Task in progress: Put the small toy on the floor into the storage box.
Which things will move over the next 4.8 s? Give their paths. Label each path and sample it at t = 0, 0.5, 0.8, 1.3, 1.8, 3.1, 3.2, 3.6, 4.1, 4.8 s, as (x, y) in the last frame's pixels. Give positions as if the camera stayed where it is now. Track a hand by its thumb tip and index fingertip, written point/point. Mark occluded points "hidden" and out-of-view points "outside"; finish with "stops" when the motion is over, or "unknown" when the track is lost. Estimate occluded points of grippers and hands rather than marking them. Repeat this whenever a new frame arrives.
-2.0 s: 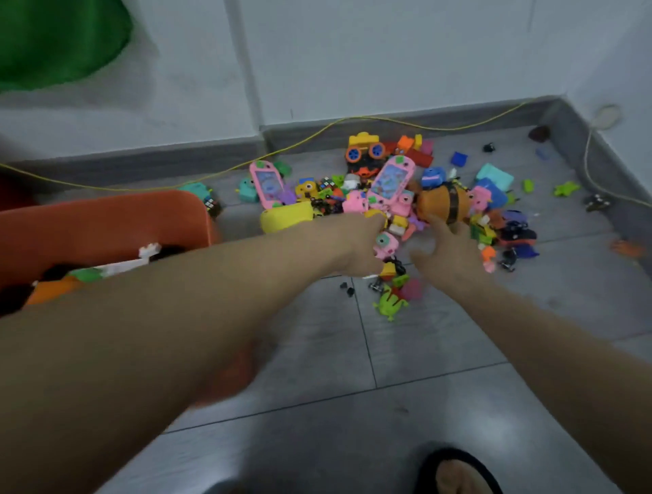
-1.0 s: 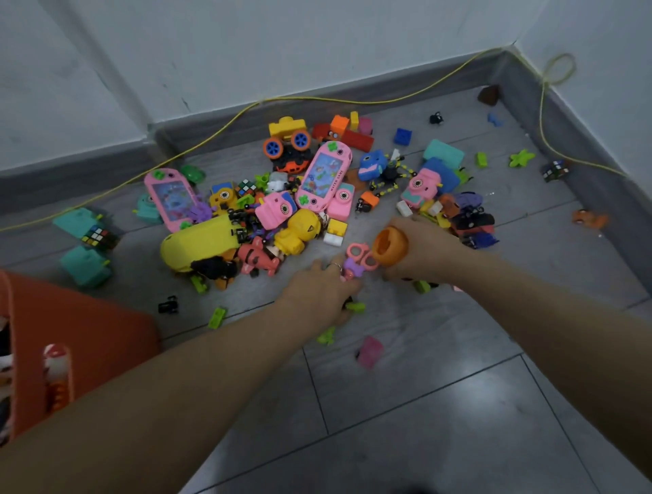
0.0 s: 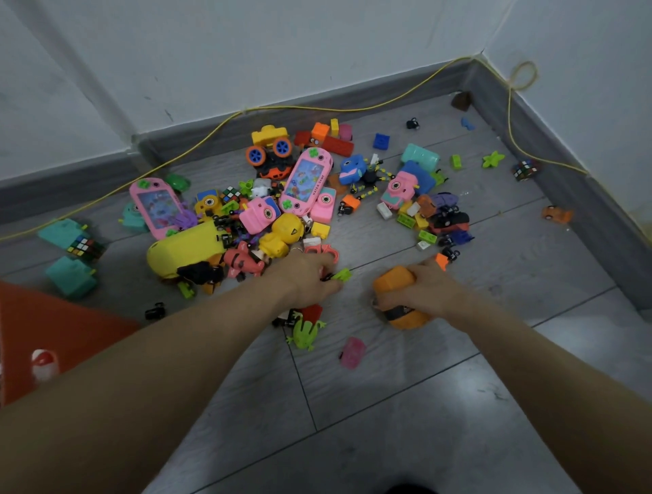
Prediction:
orange barrel toy with black stripe: (401, 297) (386, 279) (354, 231) outside outside stops
pink toy scissors with small toys: (322, 256) (335, 252) (300, 245) outside outside stops
green toy frog with small pieces: (305, 332) (305, 332) (305, 332) (305, 332) (305, 332) (334, 316) (344, 307) (345, 304) (351, 300) (343, 249)
small orange, pink and black toy pieces: (443, 260) (443, 260) (443, 260) (443, 260) hidden (427, 248) (410, 259) (403, 282) (412, 266) (428, 235)
red square block: (311, 313) (311, 313) (311, 313) (311, 313) (311, 313) (311, 313) (311, 313) (361, 297) (373, 296) (371, 282)
left hand: (343, 285)/(329, 275) (351, 275)/(336, 269) (325, 249)/(305, 250) outside outside (316, 323)/(325, 277) (332, 320)/(336, 270) (370, 346)/(359, 273) (365, 315)/(360, 281) (364, 252)/(353, 246)
right hand: (372, 299)/(393, 280) (364, 276)/(386, 268) (322, 224)/(333, 216) unknown

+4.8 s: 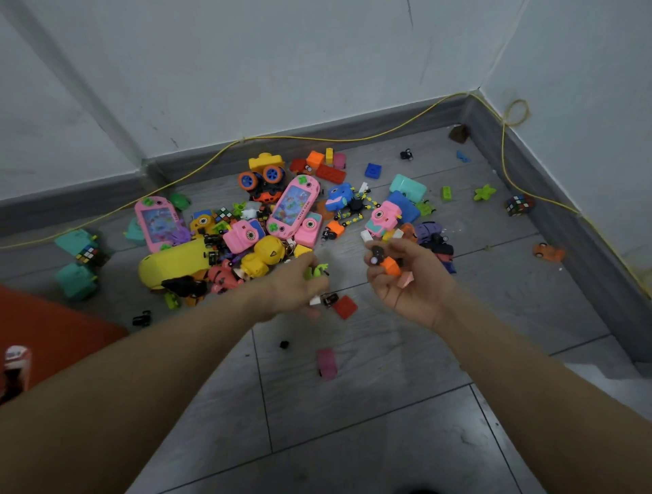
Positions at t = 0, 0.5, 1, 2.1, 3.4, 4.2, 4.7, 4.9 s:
green toy frog with small pieces: (317, 273) outside outside stops
yellow handheld water game: (174, 263) (174, 263) (174, 263) (208, 269) (223, 291) (136, 232) outside outside
pink toy camera with purple spider: (242, 235) hidden hidden (237, 257) (265, 260) (205, 168) outside (30, 346)
left hand: (332, 278)/(325, 272) outside outside (202, 308)/(191, 250) (216, 324)/(210, 274) (132, 246)/(130, 231) outside outside
right hand: (379, 243)/(365, 247) outside (6, 213)/(22, 215) (235, 297)/(226, 235) (264, 293)/(228, 249) (162, 210)/(153, 173) outside outside

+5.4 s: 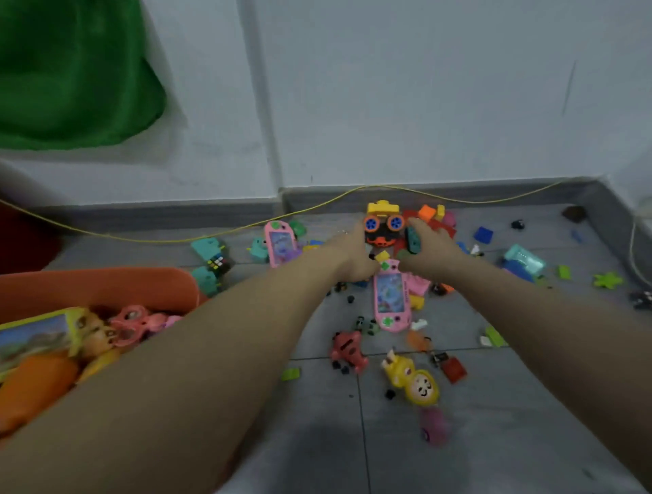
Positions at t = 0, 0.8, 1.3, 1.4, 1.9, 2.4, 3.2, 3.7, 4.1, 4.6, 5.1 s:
orange stunt car with blue wheels: (383, 228) (389, 233) (362, 241) (362, 246) (351, 237) (351, 259) (231, 180) (153, 272) (84, 355) outside outside
bunch of teal, blue and red toys: (413, 240) (421, 238) (411, 257) (411, 258) (420, 265) (424, 263) (317, 179) (102, 392) stops
yellow doll figure: (412, 379) (412, 379) (412, 379) (412, 379) (412, 379) (412, 379) (412, 379) (412, 379) (412, 379) (412, 379) (392, 381)
left hand: (380, 260)/(365, 220) (384, 256)/(377, 225) (362, 280)/(355, 232) (362, 278)/(358, 238) (352, 262)/(346, 230) (347, 284)/(340, 252) (227, 227)/(213, 197) unknown
right hand: (395, 266)/(407, 220) (414, 243)/(426, 216) (388, 262)/(406, 238) (389, 262)/(404, 240) (388, 283)/(401, 259) (414, 290)/(413, 261) (297, 190)/(294, 151) outside (53, 366)/(54, 337) (292, 249)/(303, 232) (375, 427)/(395, 352)

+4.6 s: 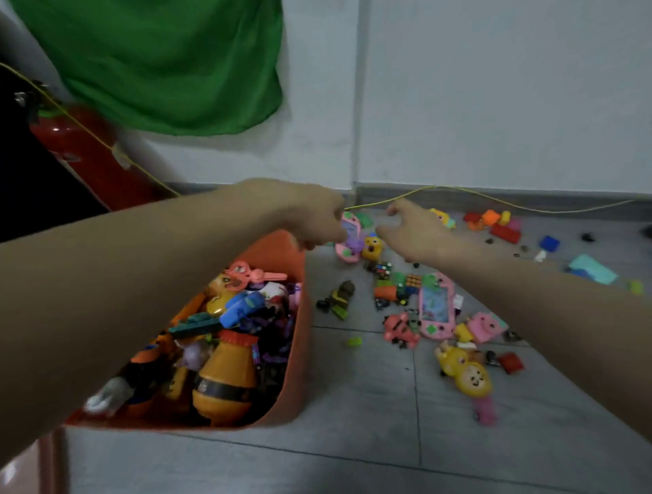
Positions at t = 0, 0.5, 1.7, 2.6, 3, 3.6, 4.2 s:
coral pink animal figure: (400, 330) (405, 331) hidden hidden hidden (129, 256) hidden
yellow doll figure: (464, 370) (446, 364) (472, 351) (459, 352) (457, 320) (241, 164) (254, 282)
pink toy camera: (485, 326) (485, 326) (470, 335) (466, 335) (468, 303) (233, 126) hidden
left hand: (338, 233)/(324, 236) (407, 369)/(412, 315) (384, 366)/(383, 331) (388, 352)/(397, 345) (387, 337)/(403, 332) (178, 239)/(201, 233) (317, 217)/(311, 213)
right hand: (378, 227)/(385, 214) (432, 394)/(452, 338) (481, 369)/(471, 318) (468, 366)/(471, 329) (462, 344)/(470, 305) (206, 217)/(209, 156) (369, 258)/(373, 240)

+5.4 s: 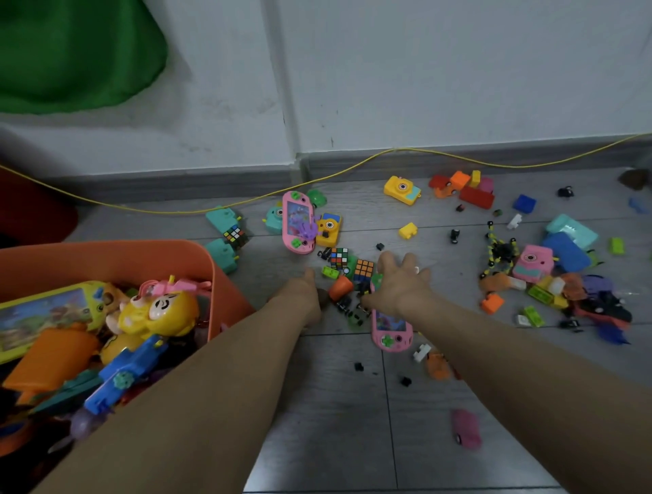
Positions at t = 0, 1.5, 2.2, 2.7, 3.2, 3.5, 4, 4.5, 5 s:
pink handheld water game: (391, 318) (395, 285) (383, 300) (378, 305) (372, 266) (286, 209) (112, 476) stops
mini puzzle cube with small toys: (364, 269) (364, 269) (347, 276) (351, 283) (334, 238) (223, 168) hidden hidden hidden
brown toy figure with green brick: (319, 297) hidden (336, 309) (344, 304) (317, 262) (161, 195) hidden hidden hidden
left hand: (312, 312)/(306, 273) (301, 333)/(287, 291) (347, 294)/(333, 272) (351, 293)/(344, 279) (329, 244)/(325, 234) (198, 181)/(175, 166) outside (343, 275)/(336, 255) (383, 379)/(372, 312)
right hand: (366, 300)/(380, 270) (366, 260)/(369, 269) (354, 292)/(344, 269) (356, 293)/(346, 286) (347, 253)/(325, 233) (234, 179)/(204, 149) outside (398, 281)/(401, 265) (438, 431)/(459, 402)

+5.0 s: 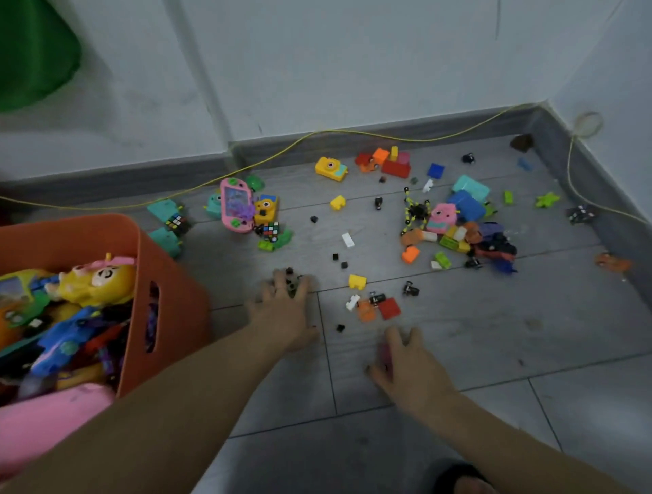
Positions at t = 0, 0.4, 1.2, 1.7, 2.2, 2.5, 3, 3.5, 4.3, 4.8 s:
translucent pink toy piece: (387, 356) (397, 337) (416, 297) (411, 310) (406, 323) (395, 301) (399, 306) (403, 312) (411, 297) (416, 288)
red square block: (389, 309) (389, 309) (389, 309) (388, 307) (393, 297) (400, 284) (403, 290) (405, 296) (413, 285) (417, 278)
translucent orange toy piece: (366, 311) (366, 311) (366, 311) (366, 311) (366, 311) (366, 311) (366, 309) (383, 279) (375, 302) (405, 268)
small green and black toy motorbikes: (292, 284) (302, 276) hidden hidden (325, 323) (326, 318) (328, 310) (329, 302) hidden hidden
left hand: (320, 328)/(307, 273) (341, 323)/(315, 273) (310, 290)/(310, 291) (330, 321)/(317, 311) (345, 315)/(356, 312) (356, 333)/(335, 329) (343, 300)/(336, 316) (344, 261)/(345, 284) (350, 280)/(341, 281) (368, 274)/(361, 261)
right hand: (367, 361)/(386, 337) (399, 293)/(406, 288) (406, 281)/(409, 285) (380, 309)/(392, 301) (394, 288)/(386, 305) (397, 255)/(382, 278) (356, 315)/(367, 299) (390, 265)/(388, 283) (369, 301)/(372, 288) (395, 255)/(396, 264)

